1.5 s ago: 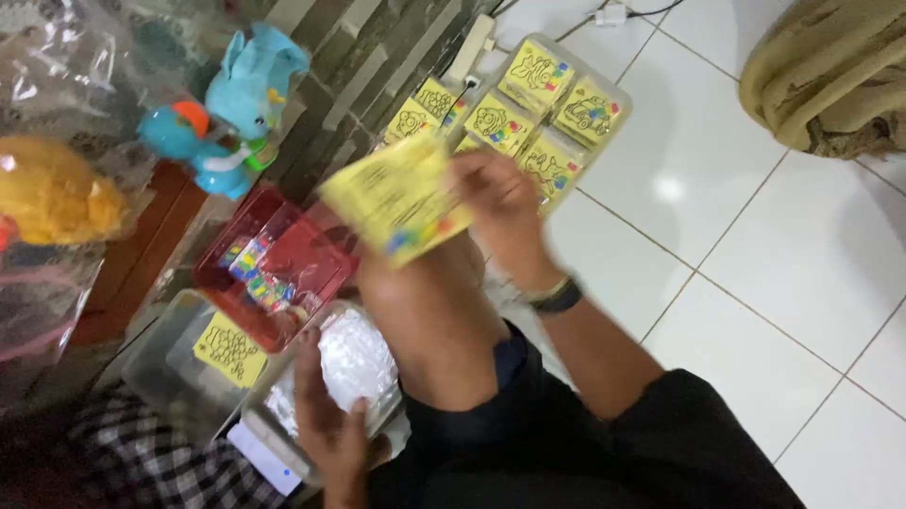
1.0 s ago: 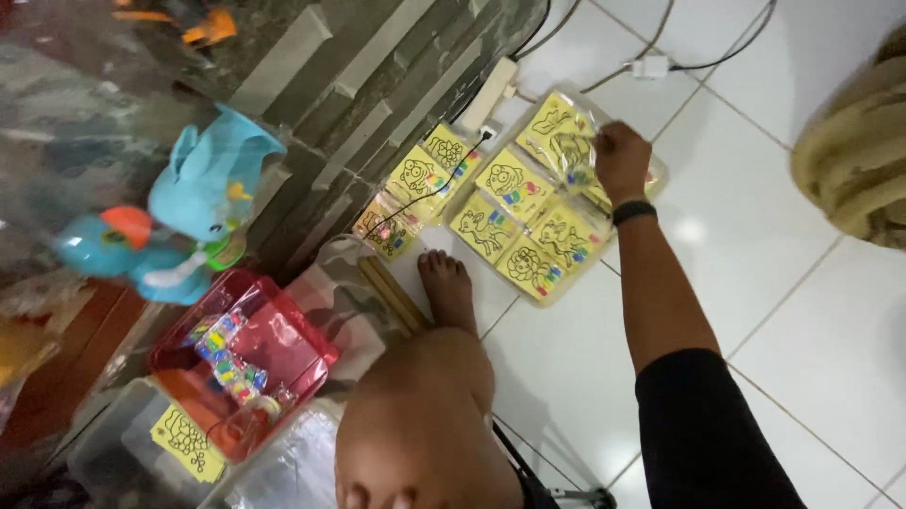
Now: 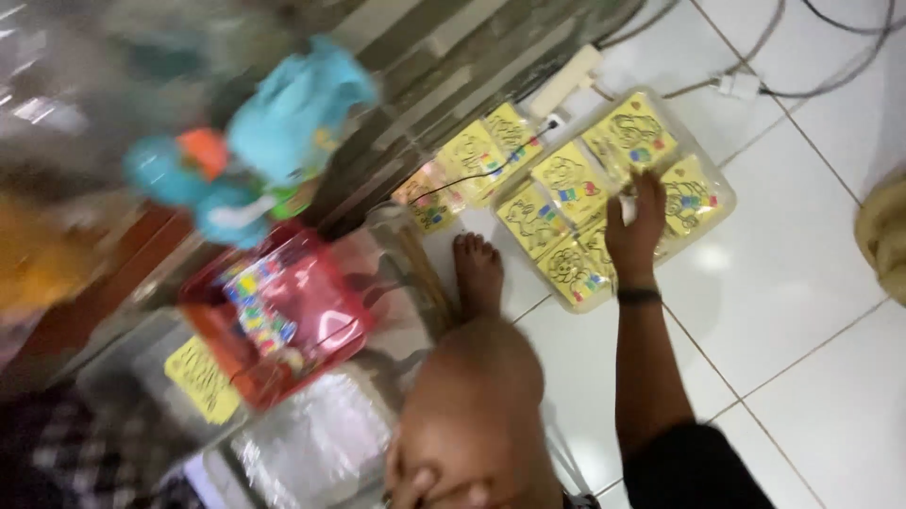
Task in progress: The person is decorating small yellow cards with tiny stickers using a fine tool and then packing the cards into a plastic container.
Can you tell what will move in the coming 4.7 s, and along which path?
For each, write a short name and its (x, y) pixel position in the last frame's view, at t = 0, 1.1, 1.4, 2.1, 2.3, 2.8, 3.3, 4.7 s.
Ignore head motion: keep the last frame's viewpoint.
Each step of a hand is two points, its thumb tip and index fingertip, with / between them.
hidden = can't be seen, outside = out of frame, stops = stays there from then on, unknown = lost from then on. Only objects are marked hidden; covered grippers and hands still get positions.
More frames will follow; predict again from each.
small clear plastic bag: hidden hidden (315, 404) (259, 453) (250, 481) (236, 471) (232, 464) (245, 484)
left hand: (460, 370)/(486, 303) (313, 430)/(287, 409) (318, 412)/(312, 403) (240, 470)/(238, 455) (247, 496)/(235, 458) (237, 474)/(236, 457) stops
right hand: (614, 199)/(630, 173) (306, 437)/(299, 398) (320, 412)/(311, 388) (251, 420)/(249, 414) (229, 466)/(225, 463) (198, 457)/(178, 436) (222, 462)/(207, 421) (223, 479)/(210, 455)

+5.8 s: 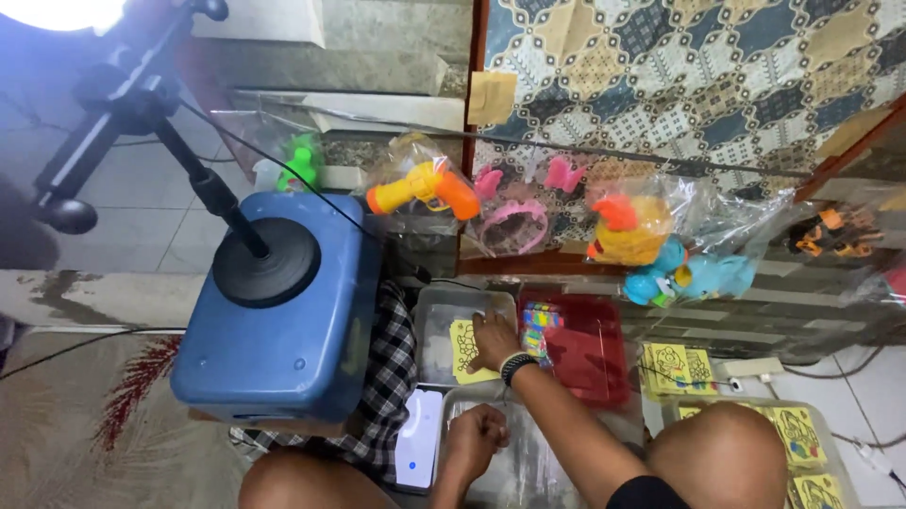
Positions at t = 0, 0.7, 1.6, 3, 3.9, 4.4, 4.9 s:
yellow card with flower drawing: (471, 351) (466, 352) (564, 291) (524, 334) (523, 335) (506, 366) (503, 366)
small clear plastic bag: (512, 441) (513, 446) (513, 384) (508, 386) (509, 386) (501, 377) (498, 371)
left hand: (491, 432)/(503, 429) (489, 436)/(498, 432) (499, 375)/(499, 363) (495, 377)/(495, 368) stops
right hand: (473, 369)/(479, 324) (484, 340)/(483, 333) (599, 287)/(601, 281) (553, 321)/(548, 307) (543, 322)/(539, 307) (523, 351)/(516, 338) (518, 354)/(510, 325)

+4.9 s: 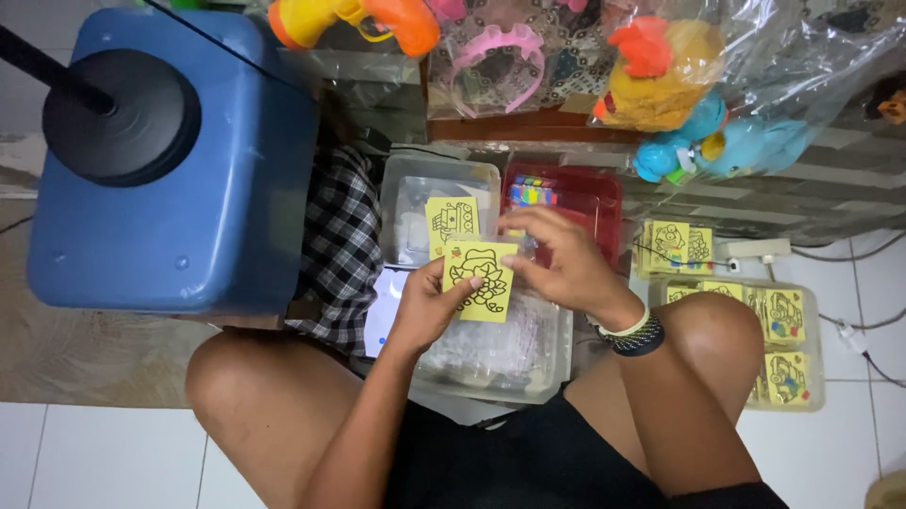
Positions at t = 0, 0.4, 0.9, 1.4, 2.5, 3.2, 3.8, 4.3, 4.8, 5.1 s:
small clear plastic bag: (478, 283) (480, 286) (475, 287) (476, 288) (470, 254) (490, 266) (490, 267) (487, 266) stops
small multicolored sticker strip: hidden hidden hidden hidden (545, 202) (546, 203) (510, 230) (503, 241) (495, 251) (487, 259)
left hand: (484, 282)/(474, 283) (485, 285)/(478, 286) (476, 280)/(469, 281) (480, 282)/(475, 266) (472, 270)/(466, 261) (489, 285)/(481, 281) stops
right hand: (501, 265)/(492, 230) (508, 259)/(501, 225) (491, 275)/(486, 261) (493, 265)/(489, 261) (544, 229)/(539, 226) (566, 208)/(572, 192) (510, 237)/(507, 222) (500, 251)/(498, 238) (500, 235)/(501, 241) (496, 247)/(487, 228)

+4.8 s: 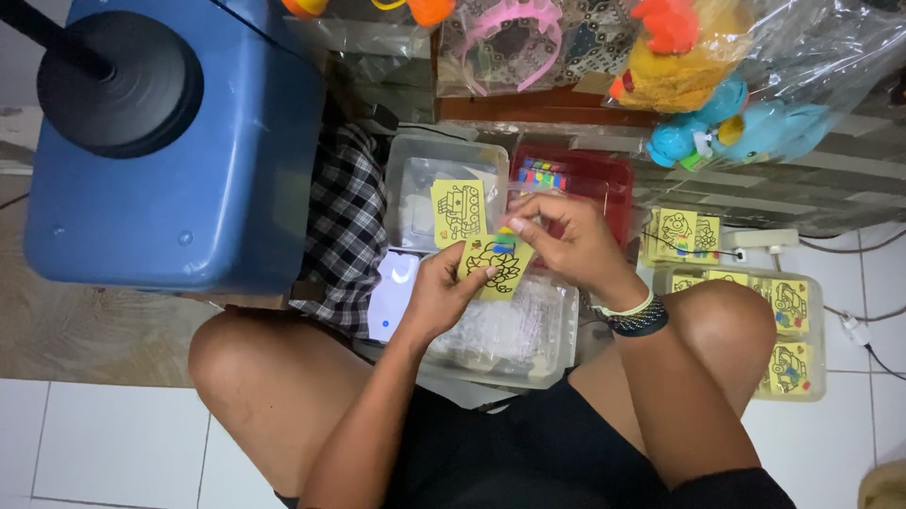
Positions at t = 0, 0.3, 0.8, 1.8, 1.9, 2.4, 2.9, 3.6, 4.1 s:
yellow card with flower drawing: (495, 266) (488, 268) (484, 265) (445, 241) (445, 241) (446, 240) (452, 241) stops
small clear plastic bag: (497, 254) (491, 254) (486, 245) (439, 214) (438, 215) (438, 211) (448, 214) stops
small multicolored sticker strip: (504, 240) (496, 248) (496, 255) (459, 221) (459, 222) (459, 219) (465, 225) stops
left hand: (496, 272)/(483, 276) (492, 272)/(483, 273) (488, 268)/(480, 267) (440, 235)/(436, 232) (440, 234)/(435, 232) (441, 229)/(438, 231) (446, 234)/(443, 234) (453, 238)/(451, 238) (449, 241)/(447, 242)
right hand: (510, 224)/(511, 230) (505, 236)/(497, 216) (520, 211)/(520, 181) (513, 270)/(514, 257) (515, 269)/(514, 257) (536, 269)/(530, 268) (527, 244)/(523, 241) (526, 263)/(523, 261) (514, 260)/(511, 257)

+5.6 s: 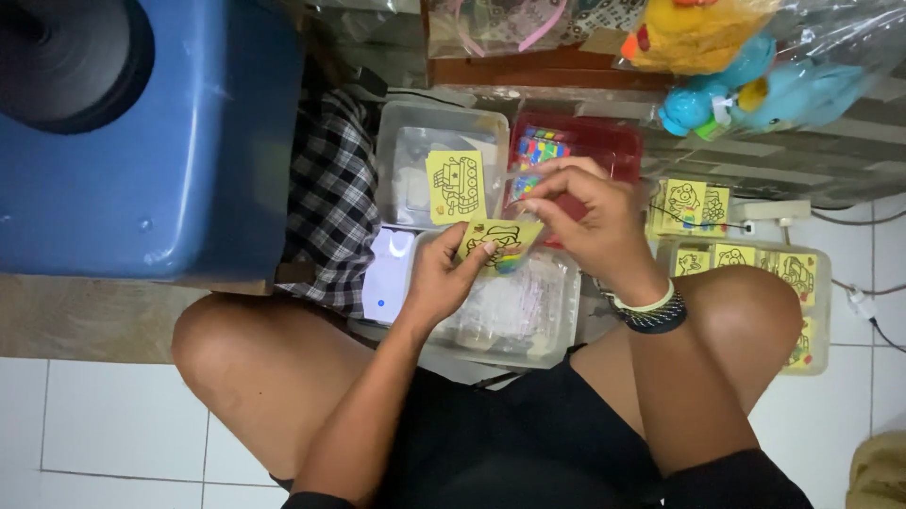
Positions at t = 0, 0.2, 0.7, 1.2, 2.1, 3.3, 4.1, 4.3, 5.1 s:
yellow card with flower drawing: (498, 246) (498, 250) (485, 238) (491, 244) (462, 247) (471, 241) (468, 214) (481, 213) (847, 229)
small clear plastic bag: (501, 233) (499, 237) (491, 216) (491, 238) (464, 225) (471, 239) (468, 214) (481, 213) (847, 229)
small multicolored sticker strip: (508, 260) (512, 264) (501, 253) (510, 254) (481, 258) (497, 257) (498, 228) (507, 221) (800, 247)
left hand: (491, 250)/(491, 247) (494, 252)/(491, 250) (481, 238)/(477, 240) (485, 244)/(482, 220) (455, 230)/(454, 196) (459, 230)/(455, 230) (451, 222)/(447, 218) (456, 241)/(448, 218) (469, 301)/(481, 265)
right hand: (523, 206)/(530, 201) (504, 220)/(508, 213) (532, 203)/(545, 150) (510, 215)/(510, 228) (505, 212)/(521, 149) (511, 204)/(508, 203) (495, 201)/(501, 195) (502, 195)/(507, 187) (815, 238)/(831, 229)

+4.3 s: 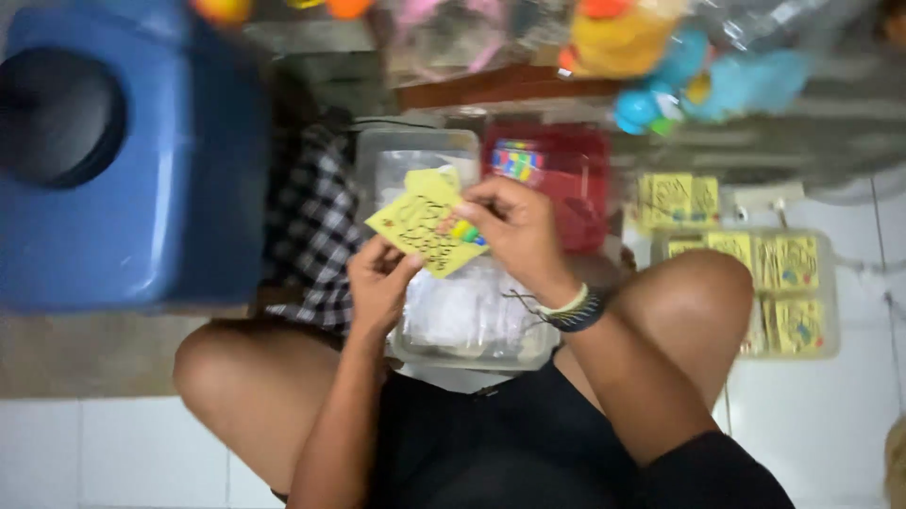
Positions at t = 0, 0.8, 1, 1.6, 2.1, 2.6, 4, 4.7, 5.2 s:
yellow card with flower drawing: (429, 229) (798, 188) (764, 275) (692, 263) (679, 237) stops
small clear plastic bag: (429, 229) (798, 188) (764, 275) (692, 263) (679, 237) stops
small multicolored sticker strip: (466, 230) (763, 211) (728, 295) (687, 274) hidden hidden hidden hidden hidden
small clear plastic bag: hidden hidden hidden hidden hidden (465, 246) (453, 241) (441, 252) (451, 245)
left hand: (423, 256)/(414, 235) (457, 311)/(463, 274) (466, 307)/(467, 279) (459, 305)/(469, 289) (454, 300)/(466, 264) (449, 280)/(445, 217) (444, 241)/(443, 209) (432, 237)/(440, 199) (433, 246)/(444, 215)
right hand: (451, 207)/(455, 198) (776, 200)/(790, 189) (747, 284)/(753, 279) (685, 269)/(705, 257) (665, 279)/(677, 265) (804, 203)/(811, 210) (452, 205)/(453, 164) (436, 264)/(421, 236) (444, 235)/(455, 233)

